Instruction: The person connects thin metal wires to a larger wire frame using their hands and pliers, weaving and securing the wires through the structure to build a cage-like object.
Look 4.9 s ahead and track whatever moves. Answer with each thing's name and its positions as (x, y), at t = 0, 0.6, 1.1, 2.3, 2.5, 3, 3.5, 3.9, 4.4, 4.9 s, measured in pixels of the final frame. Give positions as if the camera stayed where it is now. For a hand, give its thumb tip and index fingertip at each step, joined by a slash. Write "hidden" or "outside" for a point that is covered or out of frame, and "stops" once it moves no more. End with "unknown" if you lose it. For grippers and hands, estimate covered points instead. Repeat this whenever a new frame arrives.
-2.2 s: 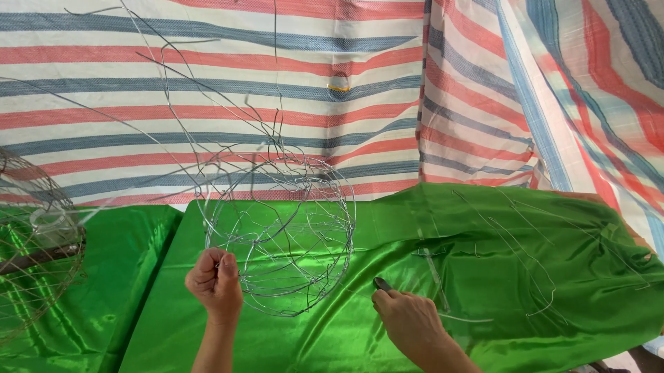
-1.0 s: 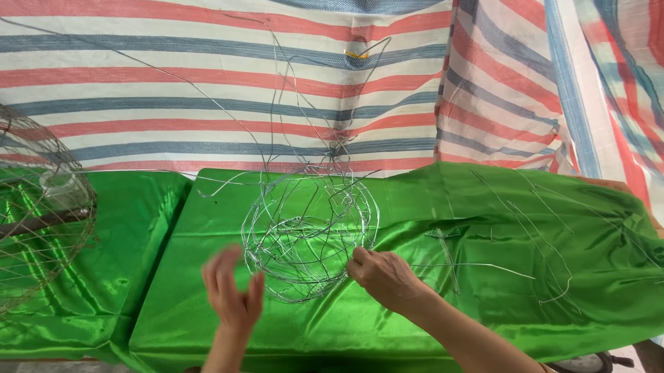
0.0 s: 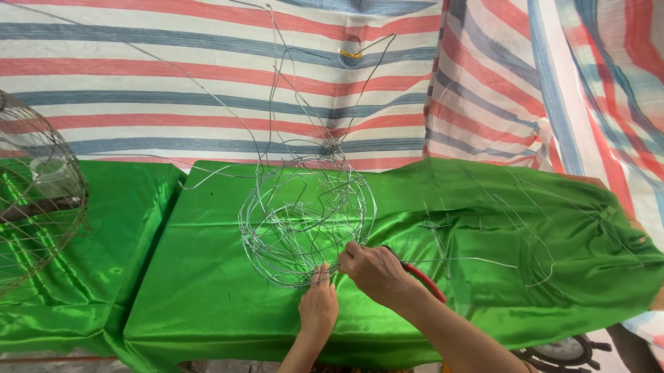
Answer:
left hand: (331, 286)/(322, 264) (330, 281)/(328, 284) (333, 288)/(325, 296) (324, 292)/(326, 294) (323, 292)/(326, 292) (325, 292)/(323, 290) (324, 308)/(324, 287) (297, 358)/(294, 331) (327, 305)/(327, 285) (328, 292)/(333, 285)
right hand: (346, 267)/(352, 264) (338, 262)/(348, 246) (337, 259)/(347, 242) (327, 290)/(333, 293) (326, 289)/(333, 288) (327, 292)/(337, 282) (331, 285)/(332, 276) (329, 280)/(335, 273) (331, 284)/(334, 274) (330, 288)/(333, 275)

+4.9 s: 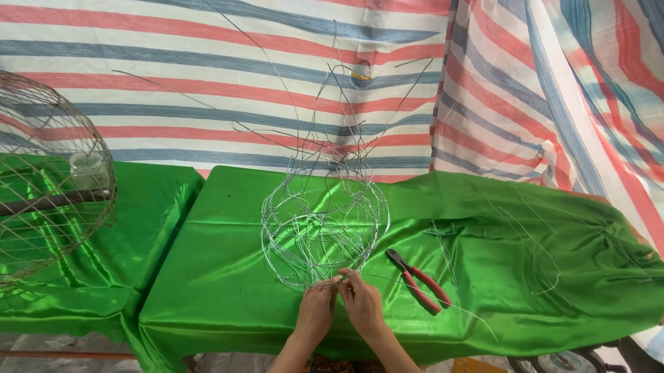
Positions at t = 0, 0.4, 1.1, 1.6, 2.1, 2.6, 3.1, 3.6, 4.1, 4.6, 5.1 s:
left hand: (335, 291)/(340, 284) (334, 292)/(337, 282) (332, 289)/(333, 281) (328, 291)/(326, 278) (329, 286)/(324, 283) (326, 284)/(325, 286) (326, 282)/(323, 282) (326, 284)/(327, 279) (325, 286)/(324, 268) (320, 291)/(325, 267) (325, 293)/(328, 284)
right hand: (337, 284)/(340, 273) (430, 309)/(452, 286) (419, 352)/(403, 336) (416, 360)/(398, 339) (407, 347)/(385, 319) (426, 341)/(425, 329) (479, 346)/(459, 331) (482, 343)/(463, 299) (481, 333)/(463, 295) (476, 330)/(462, 290) (455, 289)/(429, 295)

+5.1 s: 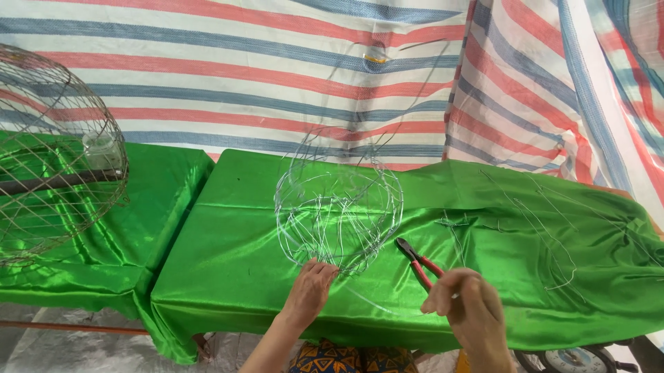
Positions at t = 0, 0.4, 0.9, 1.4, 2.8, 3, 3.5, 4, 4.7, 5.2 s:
silver wire cage frame: (338, 205) (339, 206) (340, 206) (332, 196) (349, 208) (347, 205) (344, 206) (354, 209) (359, 210) (362, 209)
left hand: (333, 277)/(337, 269) (323, 277)/(338, 270) (324, 272)/(337, 270) (330, 263)/(338, 263) (334, 274)/(342, 277) (337, 273)/(341, 276) (333, 274)/(342, 276) (336, 277)/(344, 278) (335, 278)/(343, 286) (342, 283)/(349, 289)
right hand: (468, 278)/(440, 283) (388, 297)/(382, 314) (382, 269)/(381, 283) (411, 282)/(409, 260) (376, 252)/(377, 256) (378, 256)/(382, 264) (376, 291)/(369, 292) (385, 268)/(389, 272) (435, 159)/(430, 153) (423, 165)/(417, 160)

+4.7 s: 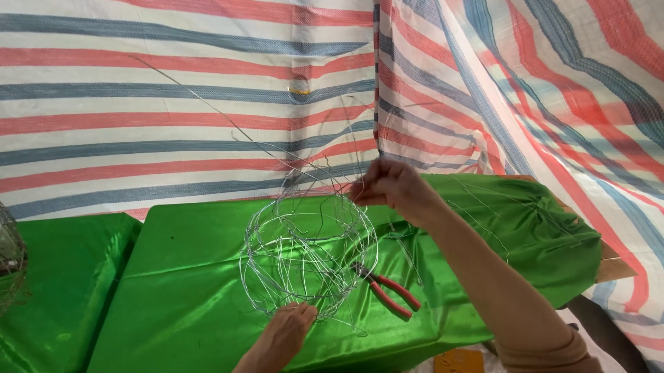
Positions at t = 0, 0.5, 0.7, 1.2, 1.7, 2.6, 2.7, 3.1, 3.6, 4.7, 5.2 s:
silver wire cage frame: (309, 247) (312, 245) (315, 247) (308, 244) (306, 244) (302, 219) (306, 217) (305, 210) (300, 208) (302, 217) (311, 212)
left hand: (298, 321)/(309, 327) (307, 324)/(316, 329) (305, 324)/(314, 329) (294, 320)/(308, 328) (303, 320)/(315, 306) (302, 285)/(312, 283) (305, 277)/(313, 279) (315, 255)/(318, 255) (322, 257)/(322, 237) (349, 266)/(341, 278) (356, 286)/(344, 300)
right hand: (370, 186)/(364, 181) (360, 194)/(353, 189) (360, 205)/(352, 199) (351, 300)/(342, 305) (342, 299)/(334, 300) (346, 247)/(337, 251) (346, 248)/(337, 250) (361, 287)/(351, 291) (349, 288)/(341, 296) (341, 271)/(345, 280) (367, 253)/(364, 258)

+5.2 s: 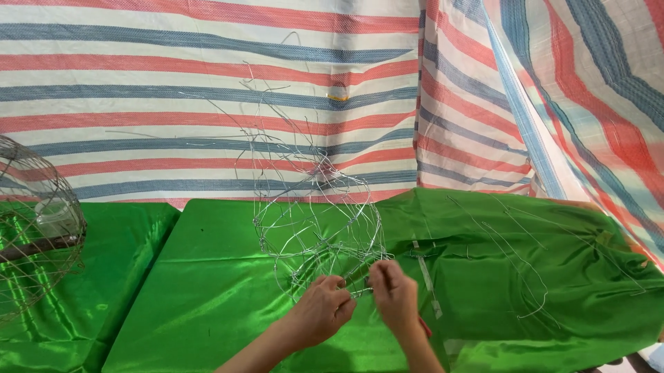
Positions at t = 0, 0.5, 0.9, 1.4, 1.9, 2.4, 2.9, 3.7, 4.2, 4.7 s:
silver wire cage frame: (320, 223) (357, 249) (356, 254) (364, 259) (358, 260) (359, 261) (370, 259) (391, 249) (392, 248) (409, 245)
left hand: (354, 304)/(341, 316) (358, 337)/(347, 333) (341, 318)/(330, 318) (344, 329)/(337, 323) (316, 350)/(317, 336) (306, 347)/(318, 332) outside (310, 318)/(310, 306) (353, 324)/(355, 333) (371, 323)/(372, 331)
right hand: (371, 271)/(368, 276) (345, 214)/(346, 191) (340, 237)/(348, 228) (359, 256)/(368, 244) (345, 274)/(362, 273) (365, 254)/(383, 259) (375, 250)/(391, 256) (379, 247)/(399, 254) (384, 254)/(399, 258) (411, 246)/(425, 249)

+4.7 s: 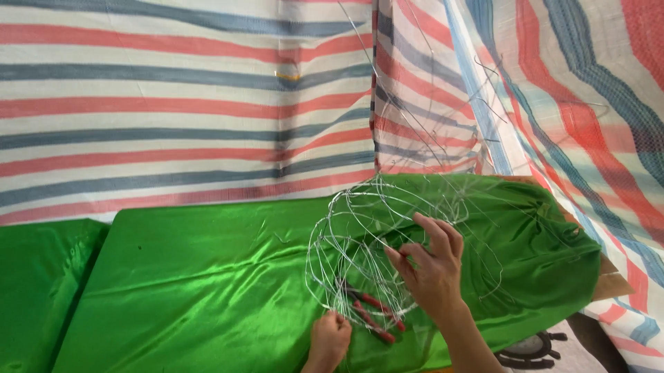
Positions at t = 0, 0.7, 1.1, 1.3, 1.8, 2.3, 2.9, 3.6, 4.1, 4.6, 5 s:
silver wire cage frame: (381, 243) (386, 280) (368, 288) (365, 283) (352, 269) (345, 259) (349, 270) (359, 265) (347, 269) (341, 268) (337, 273)
left hand: (346, 323)/(347, 332) (318, 297)/(320, 300) (307, 318)/(310, 320) (304, 326)/(308, 324) (298, 329)/(308, 314) (297, 327)/(301, 310) (285, 326)/(294, 318) (298, 336)/(307, 330) (291, 335)/(305, 323) (306, 345)/(314, 329) (315, 350)/(313, 330)
right hand: (388, 253)/(402, 254) (415, 335)/(435, 336) (404, 338)/(418, 339) (406, 326)/(419, 327) (351, 316)/(373, 312) (325, 290)/(350, 292) (360, 279)/(380, 281) (356, 276)/(379, 282) (352, 286)/(375, 292) (329, 276)/(354, 280) (308, 276)/(334, 279)

